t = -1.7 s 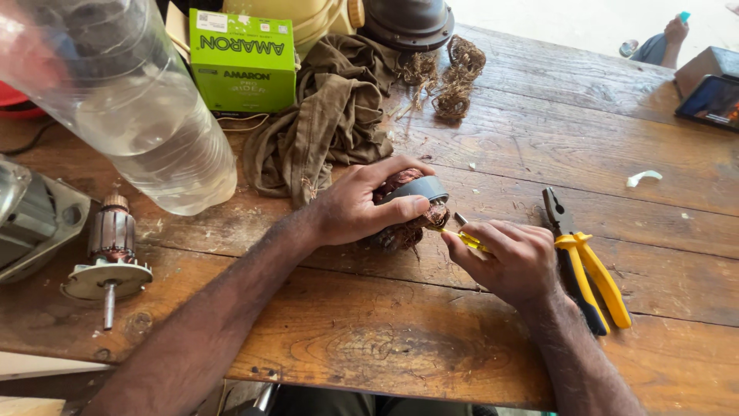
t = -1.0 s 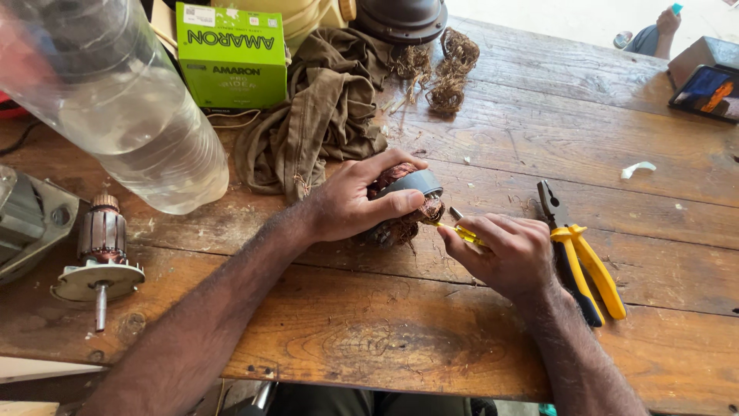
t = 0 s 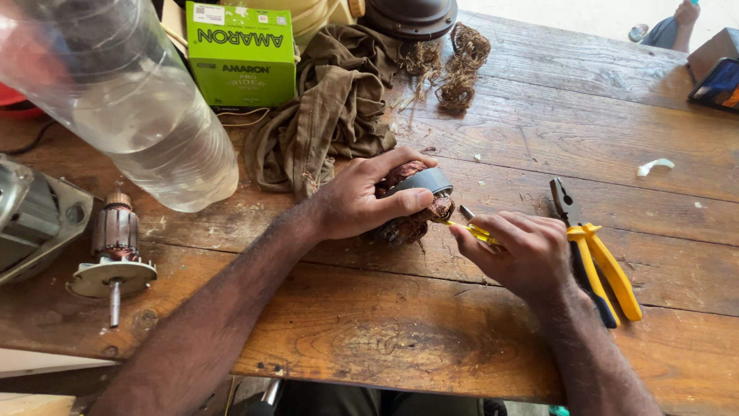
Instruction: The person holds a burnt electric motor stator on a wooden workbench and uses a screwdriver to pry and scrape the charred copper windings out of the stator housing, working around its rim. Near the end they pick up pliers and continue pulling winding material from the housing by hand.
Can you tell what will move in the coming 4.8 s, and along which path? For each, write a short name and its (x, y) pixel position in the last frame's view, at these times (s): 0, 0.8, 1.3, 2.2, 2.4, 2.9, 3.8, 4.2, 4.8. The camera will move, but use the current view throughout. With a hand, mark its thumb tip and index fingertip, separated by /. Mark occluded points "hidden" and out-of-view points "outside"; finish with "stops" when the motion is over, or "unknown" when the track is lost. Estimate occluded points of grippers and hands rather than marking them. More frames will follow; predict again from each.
motor stator with burnt copper windings: (417, 195) (417, 192) (417, 192) (429, 202) (432, 198) (414, 188) (414, 188) (414, 188) (407, 187)
small yellow screwdriver: (477, 232) (471, 239) (467, 238) (455, 247) (461, 251) (463, 239) (463, 239) (465, 238) (473, 233)
left hand: (424, 198)/(432, 168) (423, 197)/(427, 167) (428, 194)/(428, 162) (440, 216)/(443, 181) (445, 212)/(440, 179) (425, 200)/(425, 169) (431, 200)/(425, 176) (431, 199)/(428, 173) (419, 195)/(425, 171)
right hand: (455, 231)/(472, 225) (451, 239)/(476, 236) (447, 238)/(470, 233) (448, 246)/(466, 246) (448, 243)/(464, 245) (445, 238)/(468, 237) (446, 238)/(465, 235) (449, 242)/(470, 238) (456, 232)/(467, 224)

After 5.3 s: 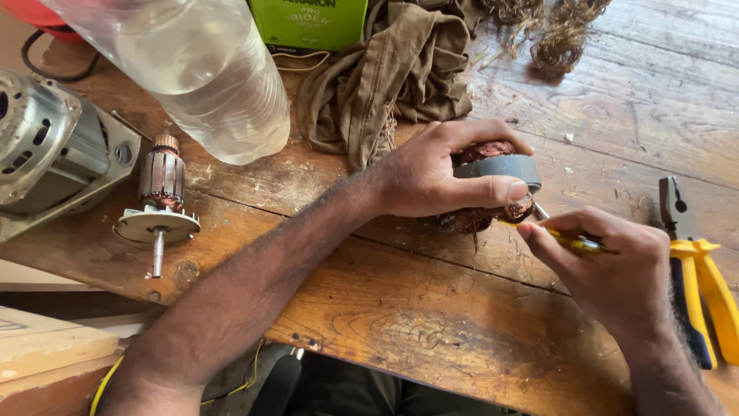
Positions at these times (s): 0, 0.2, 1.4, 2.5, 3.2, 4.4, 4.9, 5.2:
motor stator with burnt copper windings: (493, 176) (493, 169) (508, 172) stops
small yellow screwdriver: (560, 238) (563, 238) (533, 238) (523, 341) stops
long green-handled screwdriver: (542, 213) (542, 213) (542, 213) (626, 308) (667, 267) (709, 367) outside outside
left hand: (514, 198)/(528, 154) (511, 186)/(521, 153) (543, 190)/(523, 160) (535, 193)/(525, 161) (534, 192)/(524, 160) (539, 191)/(518, 167) (539, 191)/(520, 166) (535, 189)/(522, 161)
right hand: (528, 231)/(543, 222) (533, 232)/(548, 225) (528, 243)/(550, 234) (580, 259)/(598, 251) (625, 249)/(614, 233) (566, 272)/(572, 256) (557, 260)/(582, 261) (561, 247)/(588, 242)

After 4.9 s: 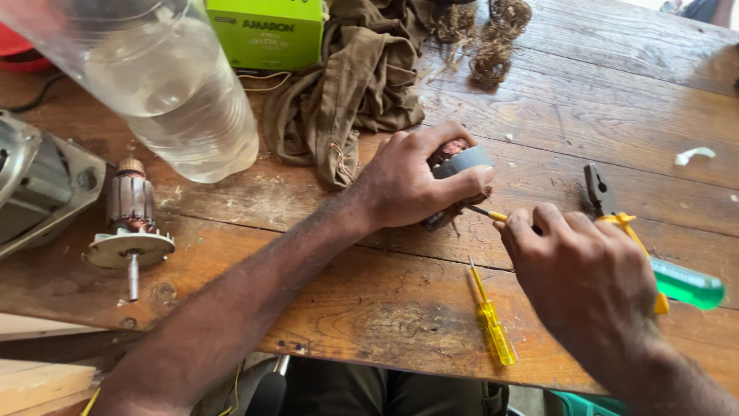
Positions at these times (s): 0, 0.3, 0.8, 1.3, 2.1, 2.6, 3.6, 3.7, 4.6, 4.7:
motor stator with burnt copper windings: (460, 171) (460, 171) (461, 171) (461, 173) (461, 174) (471, 182) (480, 187) (481, 189) (466, 174) (465, 174)
long green-handled screwdriver: (658, 275) (678, 230) (680, 220) (680, 265) (681, 328) (654, 339) (603, 358) (635, 354) (549, 211) (549, 211)
left hand: (487, 179)/(470, 161) (484, 177)/(471, 157) (477, 182)/(477, 152) (486, 181)/(477, 155) (485, 183)/(473, 160) (498, 199)/(481, 165) (509, 195)/(484, 168) (509, 198)/(485, 170) (489, 178)/(480, 154) (487, 179)/(474, 159)
right hand: (509, 237)/(529, 235) (511, 226)/(533, 221) (512, 223)/(508, 208) (518, 245)/(540, 235) (536, 275)/(532, 240) (527, 281)/(531, 258) (513, 276)/(520, 248) (520, 276)/(524, 244) (476, 335)/(487, 278) (494, 328)/(493, 293)

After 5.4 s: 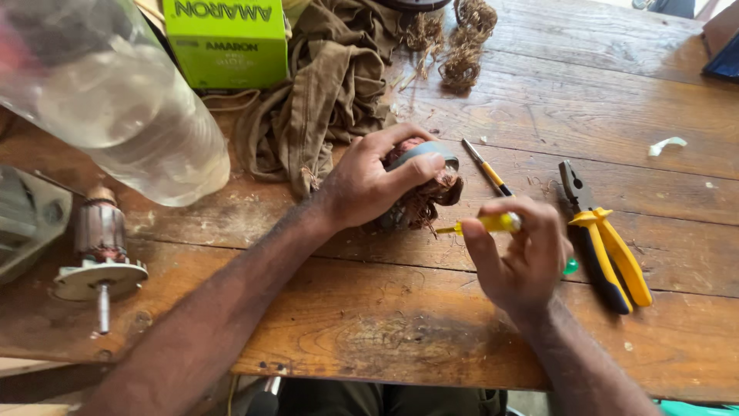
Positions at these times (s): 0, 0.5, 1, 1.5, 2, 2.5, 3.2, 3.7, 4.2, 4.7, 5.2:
small yellow screwdriver: (483, 224) (478, 231) (463, 236) (450, 253) (471, 247) (465, 246) (457, 245) (469, 264) (457, 238) (501, 234) (438, 232)
left hand: (433, 164)/(434, 151) (444, 189)/(442, 163) (446, 187)/(439, 163) (449, 185)/(439, 167) (418, 144)/(424, 143) (446, 190)/(442, 161) (450, 190)/(440, 162) (449, 187)/(439, 154) (445, 189)/(442, 161) stops
right hand: (472, 220)/(494, 206) (477, 226)/(505, 217) (447, 234)/(465, 219) (436, 258)/(437, 238) (471, 250)/(479, 256) (472, 257)/(474, 239) (446, 253)/(450, 231) (446, 251)/(445, 225) (473, 241)/(455, 230) (481, 225)/(485, 201) (442, 240)/(439, 218)

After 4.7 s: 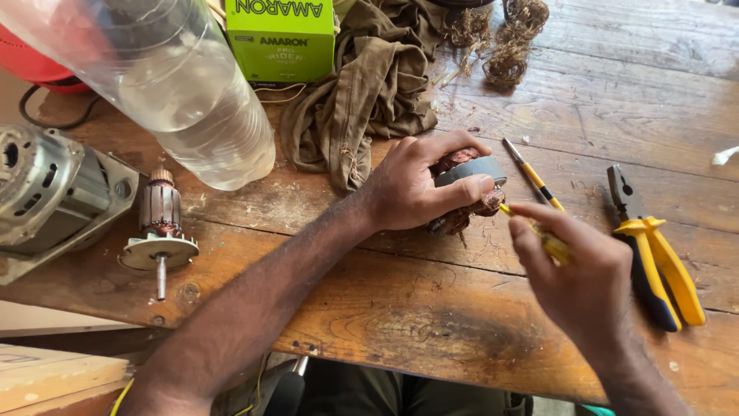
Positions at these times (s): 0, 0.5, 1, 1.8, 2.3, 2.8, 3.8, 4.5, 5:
motor stator with burnt copper windings: (468, 180) (467, 184) (469, 180) (482, 188) (482, 192) (475, 194) (459, 191) (465, 194) (467, 189)
small yellow screwdriver: (540, 235) (473, 230) (472, 229) (479, 235) hidden hidden (586, 200) (590, 213) (590, 213)
yellow and black pliers: (642, 233) (642, 233) (642, 233) (642, 233) (642, 233) (642, 233) (642, 233) (641, 238) (621, 311)
left hand: (483, 184)/(483, 159) (482, 187)/(484, 161) (483, 178)/(485, 160) (499, 193)/(496, 171) (505, 195)/(496, 173) (505, 195)/(501, 159) (471, 183)/(435, 168) (491, 180)/(481, 140) (489, 173)/(470, 163)
right hand: (519, 225)/(526, 200) (477, 238)/(476, 215) (481, 229)/(475, 210) (486, 236)/(490, 233) (481, 224)/(484, 227) (479, 223)/(488, 230) (565, 183)/(592, 168) (628, 280)/(662, 277) (596, 354)/(607, 342)

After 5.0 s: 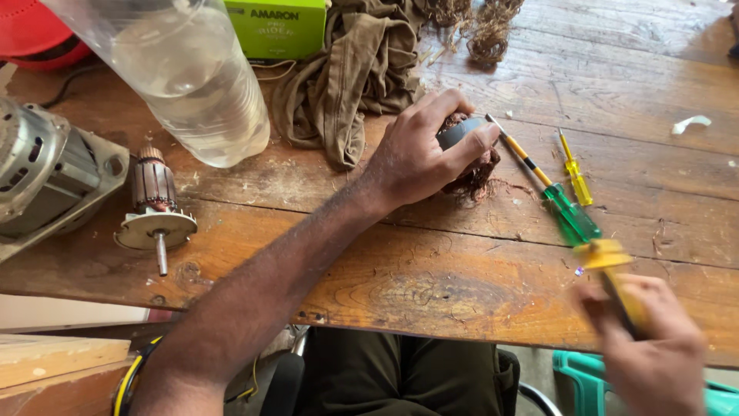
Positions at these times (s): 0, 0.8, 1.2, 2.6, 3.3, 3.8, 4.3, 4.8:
motor stator with burnt copper windings: (466, 150) (472, 149) (471, 148) (468, 143) (461, 139) (449, 135) (457, 138) (465, 145)
yellow and black pliers: (604, 260) (496, 232) (491, 219) (488, 211) (482, 217) (463, 224) (473, 225) (489, 237)
left hand: (489, 131)/(467, 128) (496, 131)/(468, 114) (495, 135)/(467, 118) (493, 141)/(486, 123) (482, 127)/(481, 114) (466, 103)/(469, 100) (476, 118)/(469, 112) (494, 142)/(476, 121)
right hand: (586, 296)/(593, 287) (489, 276)/(502, 244) (492, 256)/(508, 233) (500, 239)/(508, 265) (506, 244)/(502, 273) (490, 247)/(475, 276) (496, 254)/(475, 266) (496, 291)/(502, 259)

